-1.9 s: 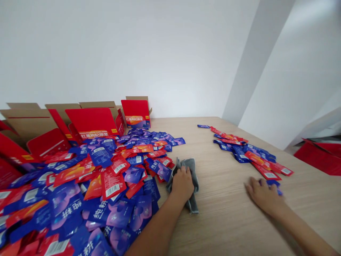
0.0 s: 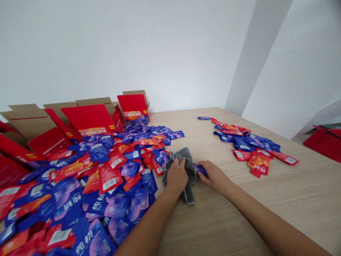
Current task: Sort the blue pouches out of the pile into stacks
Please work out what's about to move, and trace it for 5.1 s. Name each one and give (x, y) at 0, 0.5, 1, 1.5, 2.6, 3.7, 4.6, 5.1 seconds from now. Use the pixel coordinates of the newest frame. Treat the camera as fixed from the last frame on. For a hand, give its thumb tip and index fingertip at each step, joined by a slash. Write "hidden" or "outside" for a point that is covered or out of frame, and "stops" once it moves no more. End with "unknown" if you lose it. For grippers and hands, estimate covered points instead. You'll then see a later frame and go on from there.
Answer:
gray cloth: (182, 171) (190, 176) (186, 176) (182, 172) (180, 169) (192, 177) (197, 182) (195, 182)
blue pouch: (201, 169) (206, 175) (199, 174) (115, 139) hidden hidden hidden hidden
red and orange pouch: (242, 155) (242, 155) (242, 155) (242, 155) (197, 162) hidden hidden (180, 162)
left hand: (182, 167)/(184, 158) (193, 173)/(194, 162) (189, 173)/(191, 164) (183, 169)/(184, 160) (181, 168)/(183, 158) (192, 175)/(196, 164) (198, 178)/(202, 164) (196, 177)/(200, 165)
right hand: (200, 173)/(196, 166) (203, 168)/(199, 166) (203, 165)/(202, 166) (169, 135)/(167, 123) (206, 162)/(206, 156) (200, 175)/(194, 169) (204, 171)/(200, 165) (205, 169)/(203, 171)

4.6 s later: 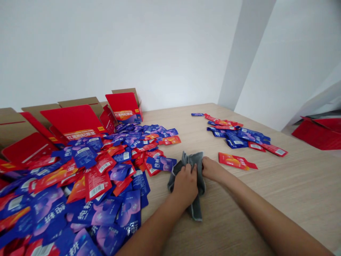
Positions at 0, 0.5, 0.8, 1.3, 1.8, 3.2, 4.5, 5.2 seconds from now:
gray cloth: (190, 180) (189, 180) (175, 169) (175, 173) (175, 170) (181, 176) (182, 171) (174, 174)
red and orange pouch: hidden (174, 161) (191, 166) (170, 146) (95, 171) stops
red and orange pouch: (236, 161) (236, 161) (236, 161) (236, 161) hidden hidden hidden (186, 158)
left hand: (191, 176)/(195, 162) (189, 175)/(193, 163) (178, 167)/(180, 158) (175, 168)/(177, 158) (175, 168)/(177, 158) (180, 172)/(182, 159) (180, 165)/(182, 157) (174, 170)/(175, 162)
right hand: (198, 169)/(194, 163) (198, 166)/(196, 169) (198, 165)/(200, 168) (180, 138)/(181, 143) unknown

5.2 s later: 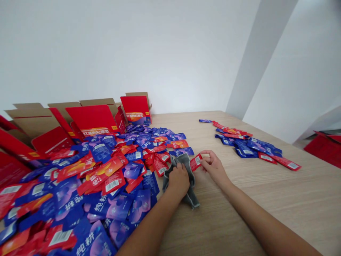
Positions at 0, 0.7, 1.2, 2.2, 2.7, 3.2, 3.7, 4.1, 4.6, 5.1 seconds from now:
gray cloth: (182, 177) (182, 177) (183, 177) (196, 187) (192, 184) (193, 183) (215, 165) (218, 159) (211, 184) (213, 188)
red and orange pouch: (196, 162) (130, 145) stops
blue pouch: hidden hidden (240, 144) (179, 171) (184, 171) (188, 171) (194, 171) (192, 162) (196, 177) (194, 177)
left hand: (183, 173)/(184, 165) (183, 173)/(183, 165) (183, 173)/(183, 164) (195, 178)/(198, 170) (193, 176)/(198, 172) (189, 171)/(195, 168) (193, 175)/(198, 158) (188, 167)/(190, 162) (192, 178)/(196, 174) (192, 176)/(194, 170)
right hand: (200, 159)/(202, 154) (167, 140)/(166, 130) (235, 150)/(241, 147) (200, 178)/(195, 159) (200, 176)/(195, 159) (202, 169)/(196, 159) (214, 161)/(211, 150) (220, 154)/(222, 143) (203, 171)/(196, 164) (206, 171)/(198, 164)

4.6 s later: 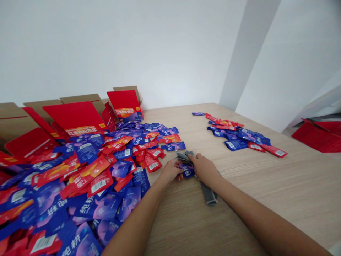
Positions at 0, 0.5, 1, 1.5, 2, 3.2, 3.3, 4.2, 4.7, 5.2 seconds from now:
gray cloth: (201, 176) (203, 180) (208, 171) (225, 155) (197, 181) (202, 183) (204, 177) (205, 197) (212, 173) (207, 191)
blue pouch: (186, 171) (185, 171) (153, 140) hidden hidden hidden hidden hidden hidden hidden
blue pouch: (236, 144) (236, 144) (236, 144) (238, 143) (190, 152) (185, 173) (181, 167) (172, 162) (192, 162) (189, 167)
left hand: (183, 172)/(186, 168) (183, 170)/(185, 164) (155, 142)/(150, 142) (165, 150)/(164, 148) (175, 162)/(177, 158) (183, 166)/(184, 165) (180, 162)/(180, 161) (164, 151)/(165, 155) (180, 165)/(186, 162) (178, 171)/(186, 169)
right hand: (194, 164)/(187, 158) (196, 164)/(189, 157) (204, 157)/(199, 151) (227, 146)/(228, 146) (192, 162)/(189, 162) (195, 162)/(188, 157) (198, 157)/(192, 152) (195, 169)/(186, 161) (209, 151)/(203, 139) (200, 163)/(194, 156)

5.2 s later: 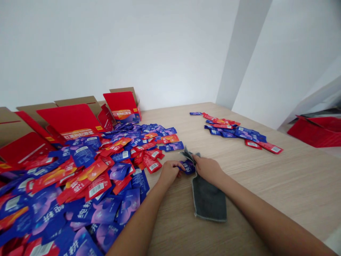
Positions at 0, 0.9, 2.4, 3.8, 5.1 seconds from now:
gray cloth: (207, 190) (206, 173) (200, 180) (203, 180) (207, 186)
blue pouch: hidden hidden (188, 160) (183, 154) (157, 135)
left hand: (178, 171)/(185, 169) (172, 151)/(166, 144) (186, 168)/(186, 159) (183, 164)/(183, 156) (156, 144)/(149, 141)
right hand: (199, 162)/(193, 155) (203, 152)/(203, 147) (197, 156)/(198, 145) (202, 152)/(196, 149) (199, 154)/(196, 148)

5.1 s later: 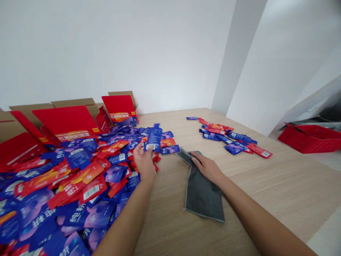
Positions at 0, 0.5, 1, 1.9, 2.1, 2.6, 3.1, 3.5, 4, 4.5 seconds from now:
gray cloth: (202, 188) (203, 185) (203, 185) (212, 210) (211, 190) (206, 200) (204, 186) (199, 203) (199, 195) (204, 185)
blue pouch: (155, 138) (123, 145) hidden hidden hidden hidden hidden hidden hidden hidden
blue pouch: (235, 148) (236, 147) (238, 147) (181, 159) (187, 164) (187, 167) (184, 158) (182, 157) (177, 165) (109, 147)
left hand: (153, 147)/(147, 144) (163, 154)/(162, 152) (164, 155)/(164, 155) (178, 166)/(179, 158) (186, 175)/(189, 166) (188, 176)/(188, 165) (178, 164)/(180, 163) (177, 166)/(178, 165) (178, 165)/(177, 165) (159, 152)/(162, 153)
right hand: (195, 157)/(192, 152) (226, 152)/(226, 150) (226, 152)/(233, 148) (198, 171)/(191, 174) (205, 159)/(199, 157) (195, 166)/(188, 160) (204, 159)/(196, 151) (186, 169)/(179, 160) (190, 165)/(183, 161) (202, 148)/(202, 141)

